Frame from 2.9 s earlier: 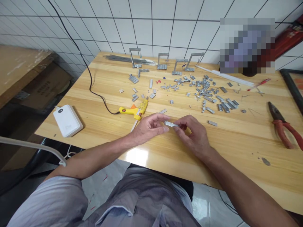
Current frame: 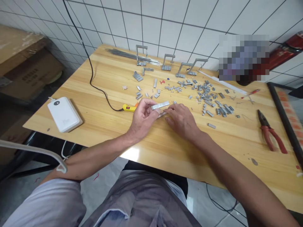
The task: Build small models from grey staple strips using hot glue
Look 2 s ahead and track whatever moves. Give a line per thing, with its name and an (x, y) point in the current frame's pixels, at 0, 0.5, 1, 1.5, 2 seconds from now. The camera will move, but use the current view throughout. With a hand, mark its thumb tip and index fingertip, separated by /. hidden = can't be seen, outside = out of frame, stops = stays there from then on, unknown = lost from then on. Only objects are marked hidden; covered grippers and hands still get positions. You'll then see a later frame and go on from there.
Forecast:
grey staple strip: (160, 105) (164, 109) (170, 128) (170, 128) hidden
grey staple strip: (162, 114) (172, 121) (180, 140) (182, 139) (195, 133)
left hand: (162, 109)/(155, 106) (164, 112)/(160, 110) (167, 128)/(169, 127) (168, 130)/(170, 125) (188, 135)/(185, 137)
right hand: (168, 116)/(163, 113) (177, 120)/(175, 121) (187, 134)/(184, 133) (195, 142)/(191, 139) (198, 133)/(193, 132)

